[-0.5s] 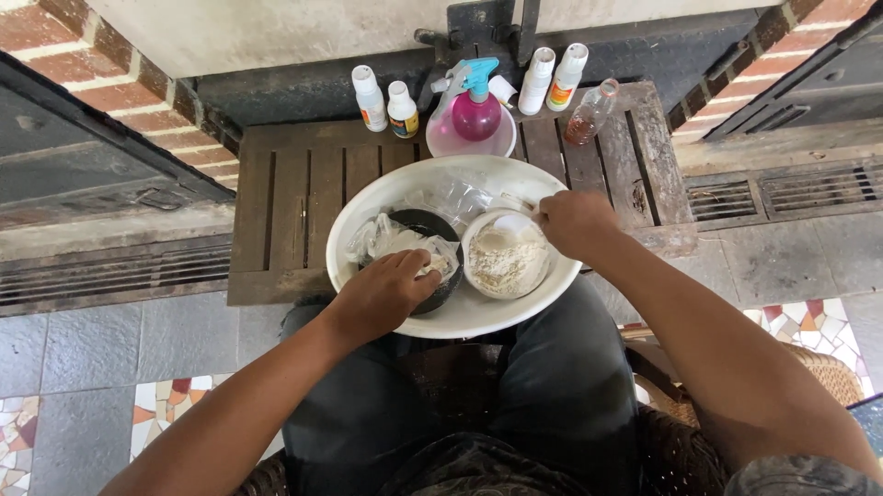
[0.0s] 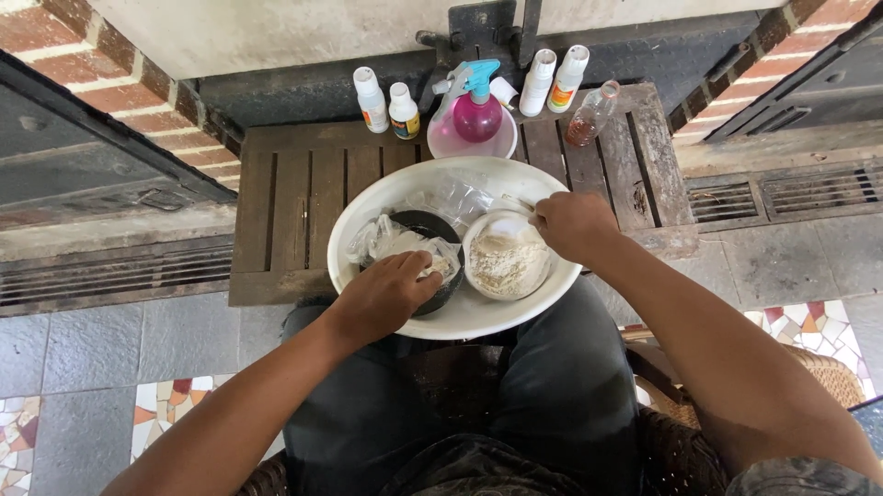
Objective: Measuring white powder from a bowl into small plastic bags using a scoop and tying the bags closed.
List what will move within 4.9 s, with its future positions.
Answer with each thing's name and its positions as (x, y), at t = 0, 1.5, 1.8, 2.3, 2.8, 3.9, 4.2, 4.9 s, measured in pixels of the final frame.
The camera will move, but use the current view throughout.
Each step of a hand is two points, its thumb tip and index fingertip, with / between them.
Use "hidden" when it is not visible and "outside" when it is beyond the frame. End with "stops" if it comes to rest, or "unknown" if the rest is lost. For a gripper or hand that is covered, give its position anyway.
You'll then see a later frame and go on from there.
white plastic scoop: (510, 225) (512, 221) (514, 220) (484, 244) (454, 261) (504, 219) (502, 220) (521, 225)
right hand: (541, 220)/(543, 224) (543, 217)/(548, 221) (551, 215)/(558, 218) (523, 234)/(528, 237) (497, 259)/(503, 272) (528, 220)/(531, 222) (530, 222)/(529, 224) (557, 222)/(560, 225)

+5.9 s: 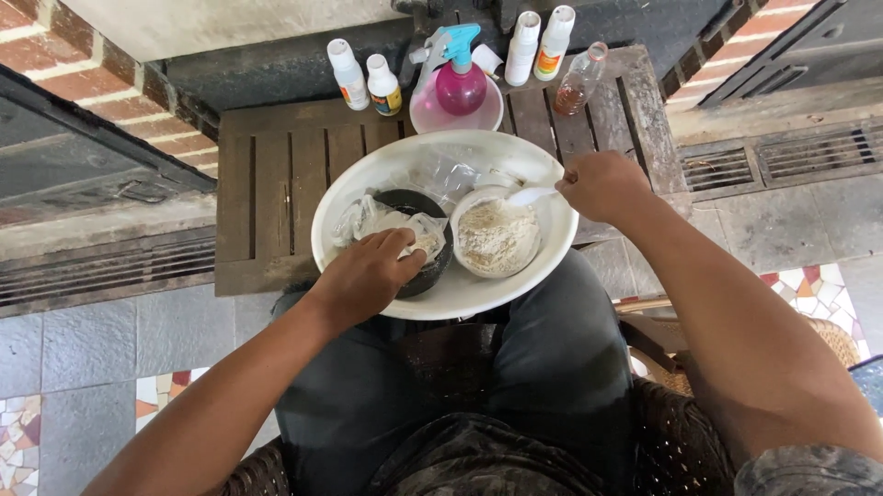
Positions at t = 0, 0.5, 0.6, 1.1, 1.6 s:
white plastic scoop: (528, 197) (534, 202) (523, 201) (505, 215) (494, 221)
right hand: (567, 180)/(567, 185) (569, 184)/(574, 185) (562, 186)/(567, 190) (538, 207)/(540, 209) (516, 206)/(531, 216)

